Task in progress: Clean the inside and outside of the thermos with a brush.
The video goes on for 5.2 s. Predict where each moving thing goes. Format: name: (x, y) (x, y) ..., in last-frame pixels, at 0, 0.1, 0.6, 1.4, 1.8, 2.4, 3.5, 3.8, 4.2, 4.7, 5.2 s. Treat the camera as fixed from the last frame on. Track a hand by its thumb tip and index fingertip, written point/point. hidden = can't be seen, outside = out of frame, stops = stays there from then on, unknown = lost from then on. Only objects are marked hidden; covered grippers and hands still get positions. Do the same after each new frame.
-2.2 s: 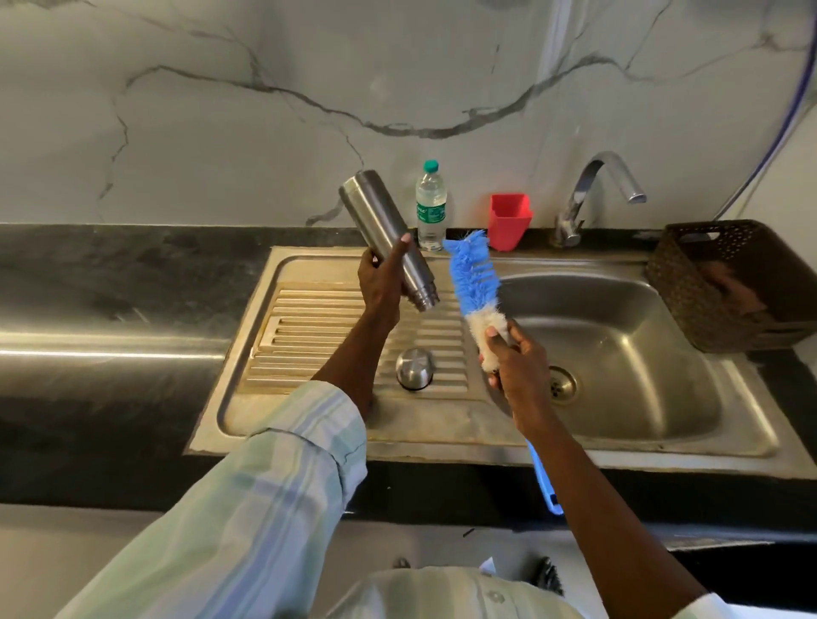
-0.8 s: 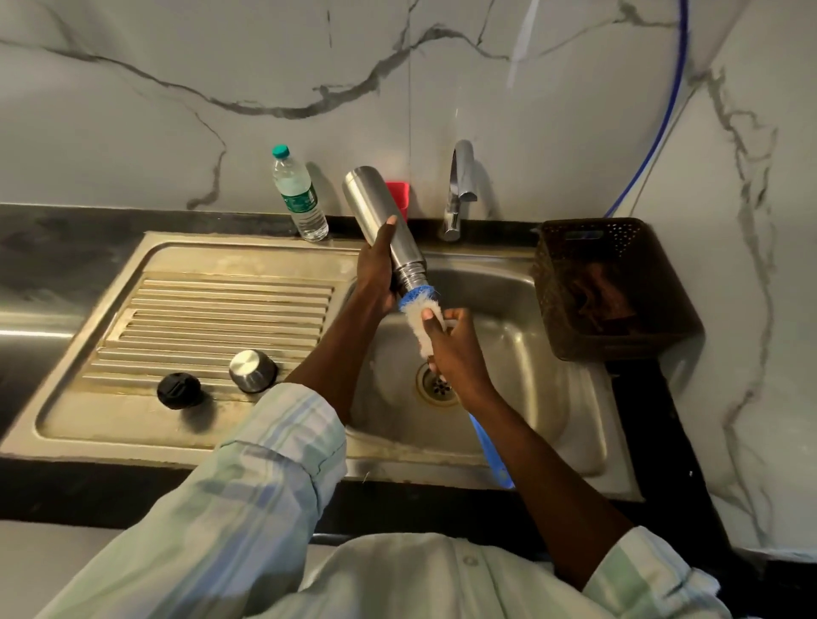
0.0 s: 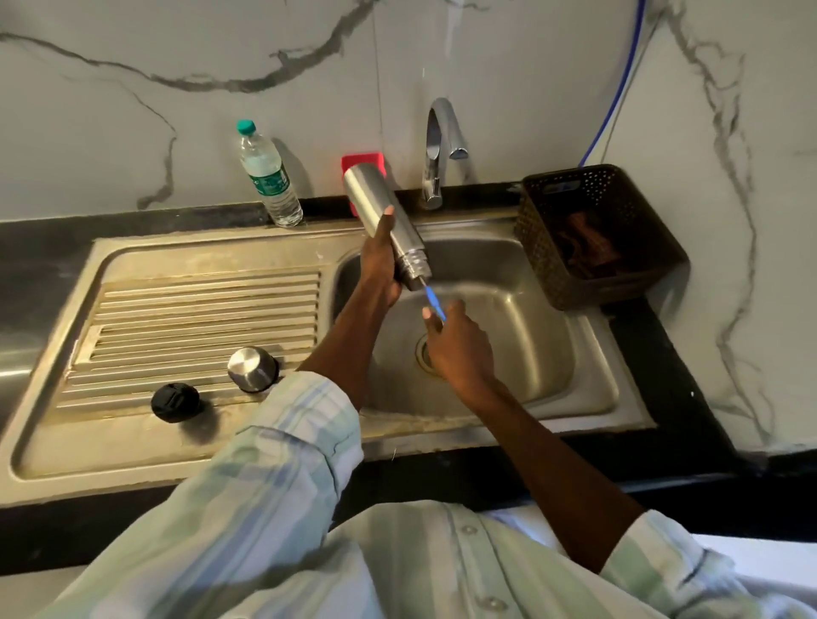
stainless steel thermos: (386, 222) (373, 219) (355, 215) (348, 209) (344, 203) (339, 189) (351, 199) (354, 203) (360, 215) (383, 242) (440, 277)
blue and white bottle brush: (424, 285) (415, 278) (397, 281) (378, 272) (368, 274) (376, 267) (380, 272) (394, 273) (401, 283) (417, 312) (482, 357)
left hand: (402, 212)/(402, 235) (386, 208)/(389, 232) (366, 210)/(368, 227) (345, 203)/(369, 219) (355, 196)/(369, 216) (362, 184)/(358, 203) (365, 196)/(368, 210) (371, 201)/(365, 215) (375, 209)/(381, 223) (404, 239)/(399, 259) (461, 270)/(454, 286)
right hand: (431, 310)/(445, 319) (440, 318)/(448, 319) (419, 316)/(432, 319) (389, 301)/(380, 307) (381, 301)/(373, 311) (392, 279)/(390, 303) (385, 278)/(377, 294) (404, 280)/(404, 298) (404, 288)/(412, 304) (423, 313)/(413, 331) (485, 353)/(471, 371)

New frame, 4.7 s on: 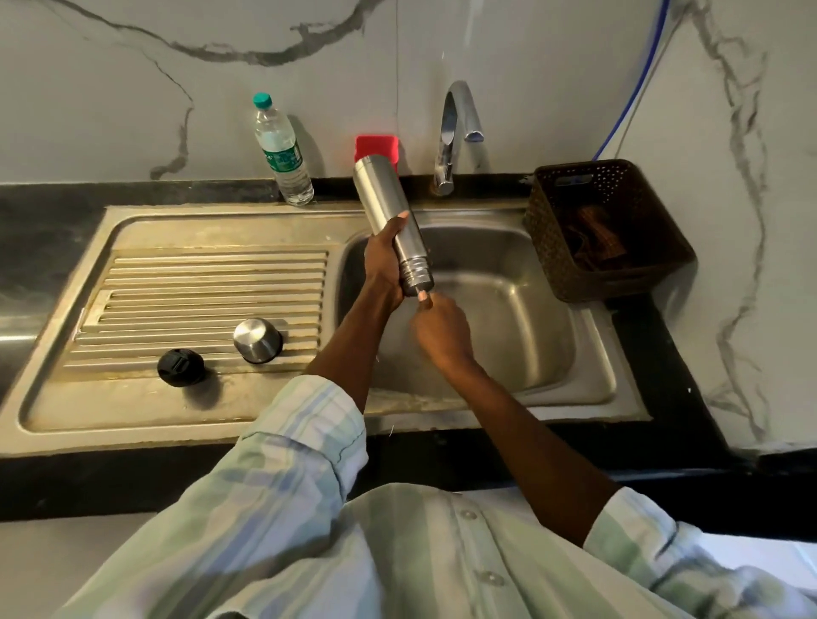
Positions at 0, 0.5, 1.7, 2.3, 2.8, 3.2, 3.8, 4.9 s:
stainless steel thermos: (393, 222) (448, 259) (475, 286) (481, 292) (467, 279) (475, 282) (485, 277) (449, 251)
blue and white bottle brush: (423, 292) (484, 339) (521, 363) (520, 376) (514, 377) (509, 374) (513, 371) (507, 361)
left hand: (414, 219)/(408, 241) (469, 252)/(461, 270) (502, 282)/(493, 298) (499, 286)/(494, 301) (491, 277)/(479, 289) (491, 278)/(490, 294) (501, 272)/(493, 283) (478, 252)/(456, 268)
right hand: (429, 294)/(418, 311) (487, 336)/(472, 352) (522, 391)/(523, 390) (512, 378)/(503, 391) (518, 385)/(512, 400) (516, 390)/(501, 401) stops

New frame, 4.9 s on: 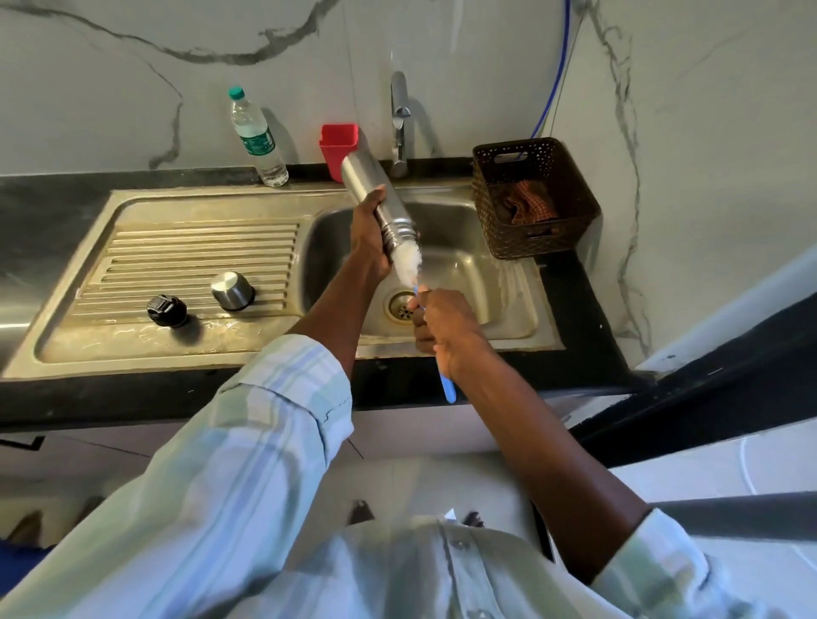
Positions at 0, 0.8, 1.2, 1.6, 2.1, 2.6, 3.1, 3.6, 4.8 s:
stainless steel thermos: (379, 202) (399, 212) (388, 205) (381, 202) (360, 205) (376, 204) (397, 210) (371, 210) (325, 228)
blue and white bottle brush: (411, 274) (419, 271) (409, 269) (410, 266) (411, 274) (405, 271) (412, 266) (401, 265) (447, 299)
left hand: (396, 197)/(392, 220) (401, 206)/(407, 225) (394, 197)/(405, 218) (387, 192)/(394, 212) (372, 200)/(365, 220) (384, 197)/(390, 216) (391, 197)/(414, 218) (362, 198)/(394, 213) (343, 213)/(339, 234)
right hand: (420, 299)/(409, 305) (422, 283)/(415, 286) (416, 284)/(414, 293) (418, 284)/(412, 291) (431, 292)/(426, 304) (414, 291)/(401, 298) (409, 275)/(406, 279) (408, 286)/(406, 289) (419, 294)/(426, 263)

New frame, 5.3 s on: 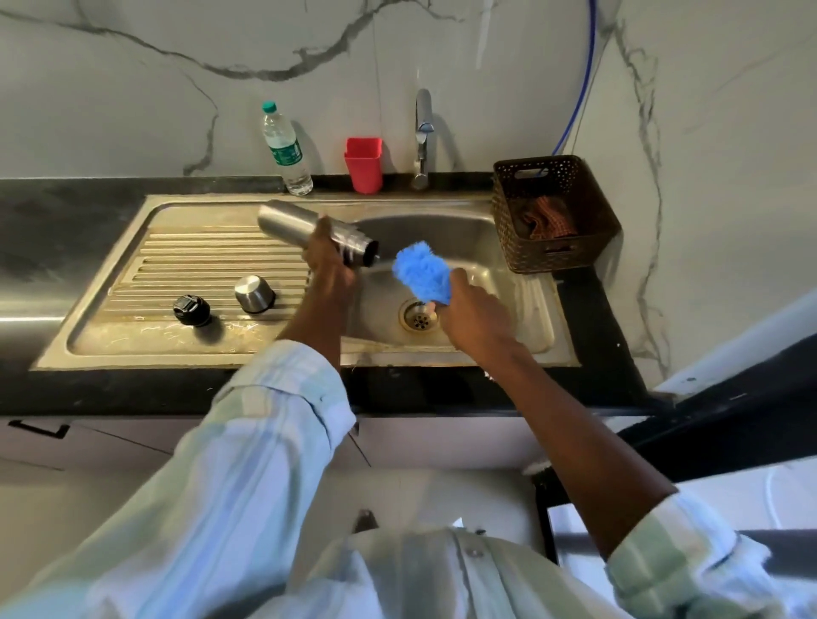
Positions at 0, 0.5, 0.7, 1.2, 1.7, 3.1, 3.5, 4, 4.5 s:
stainless steel thermos: (318, 232) (386, 253) (389, 270) (423, 274) (435, 283) (387, 287) (384, 282) (402, 293) (397, 280)
blue and white bottle brush: (454, 300) (466, 304) (462, 305) (450, 314) (457, 336) (441, 337) (445, 340) (469, 306) (445, 339)
left hand: (335, 218)/(340, 233) (384, 266)/(393, 262) (387, 271)/(396, 273) (406, 307)/(409, 285) (415, 307)/(406, 279) (376, 233)/(379, 242) (359, 218)/(369, 248) (390, 260)/(411, 273) (377, 269)/(403, 281)
right hand: (431, 300)/(454, 277) (434, 256)/(450, 233) (431, 255)/(436, 231) (427, 285)/(426, 260) (428, 283)/(436, 264) (418, 280)/(415, 296) (424, 274)/(420, 289) (424, 255)/(439, 236) (403, 321)/(403, 284)

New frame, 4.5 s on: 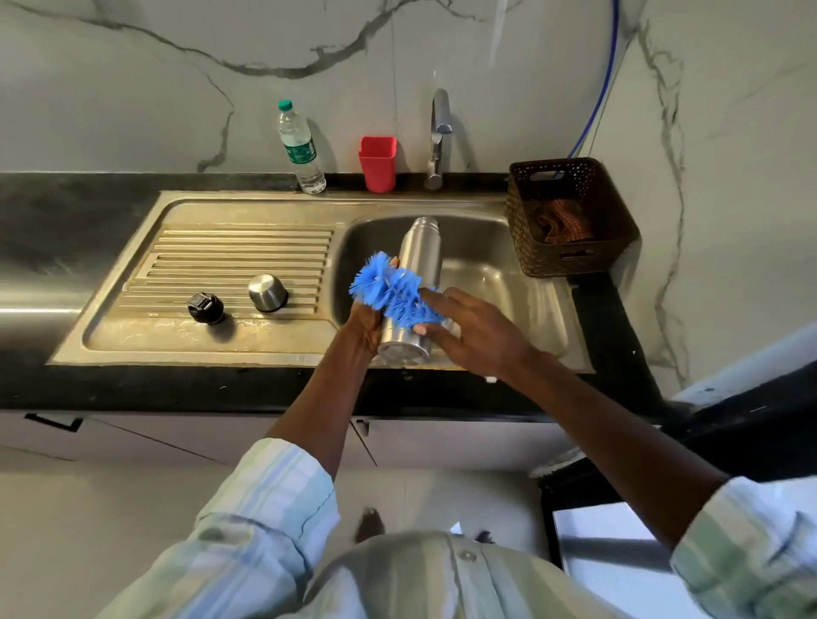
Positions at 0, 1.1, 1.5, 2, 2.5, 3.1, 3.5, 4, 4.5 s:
stainless steel thermos: (414, 283) (430, 282) (425, 263) (429, 263) (435, 287) (435, 268) (434, 273) (428, 268) (434, 272)
blue and white bottle brush: (462, 345) (480, 338) (476, 342) (467, 350) (501, 305) (483, 320) (486, 321) (471, 358) (476, 327)
left hand: (393, 271)/(420, 285) (405, 269)/(444, 288) (429, 270)/(443, 277) (407, 262)/(435, 275) (422, 271)/(454, 287) (421, 266)/(450, 279) (433, 271)/(455, 282) (416, 269)/(455, 294) (417, 286)/(436, 295)
right hand: (421, 326)/(420, 289) (443, 296)/(447, 265) (435, 303)/(438, 268) (433, 329)/(430, 293) (458, 250)/(464, 223) (443, 288)/(442, 246) (450, 283)/(451, 249) (438, 346)/(429, 308) (439, 312)/(432, 275)

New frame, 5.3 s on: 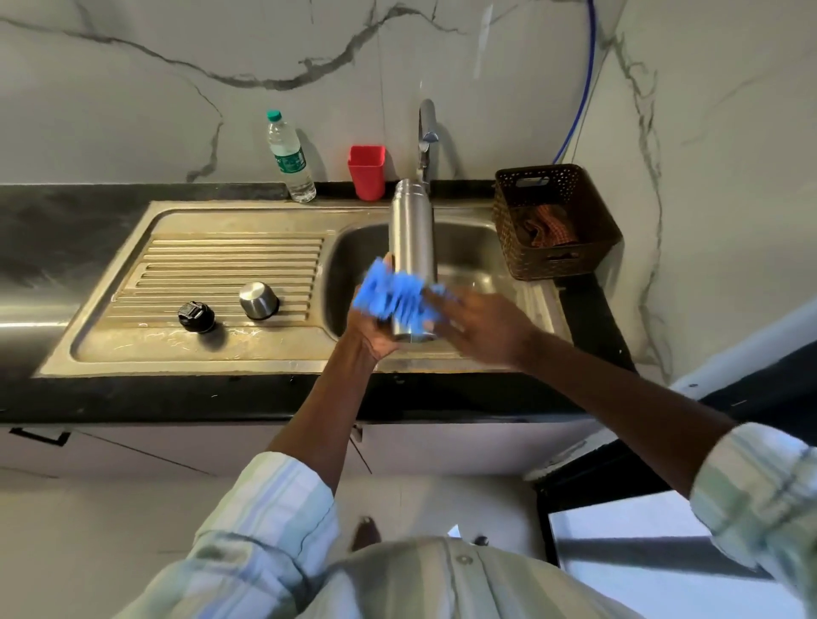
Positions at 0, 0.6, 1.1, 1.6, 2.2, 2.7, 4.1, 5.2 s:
stainless steel thermos: (412, 258) (432, 276) (432, 278) (400, 274) (388, 286) (395, 285) stops
blue and white bottle brush: (467, 332) (497, 285) (485, 301) (471, 336) (458, 331) (457, 345) (480, 340) (471, 342)
left hand: (414, 275)/(431, 284) (424, 268)/(446, 282) (417, 272)/(441, 280) (387, 249)/(428, 250) (381, 263)/(404, 269) (380, 265)/(412, 264) (378, 274)/(406, 275) (378, 276)/(408, 275)
right hand: (429, 315)/(421, 284) (458, 225)/(465, 201) (442, 257)/(445, 225) (434, 291)/(435, 264) (432, 290)/(441, 263) (424, 309)/(431, 278) (450, 295)/(456, 266) (435, 307)/(438, 276)

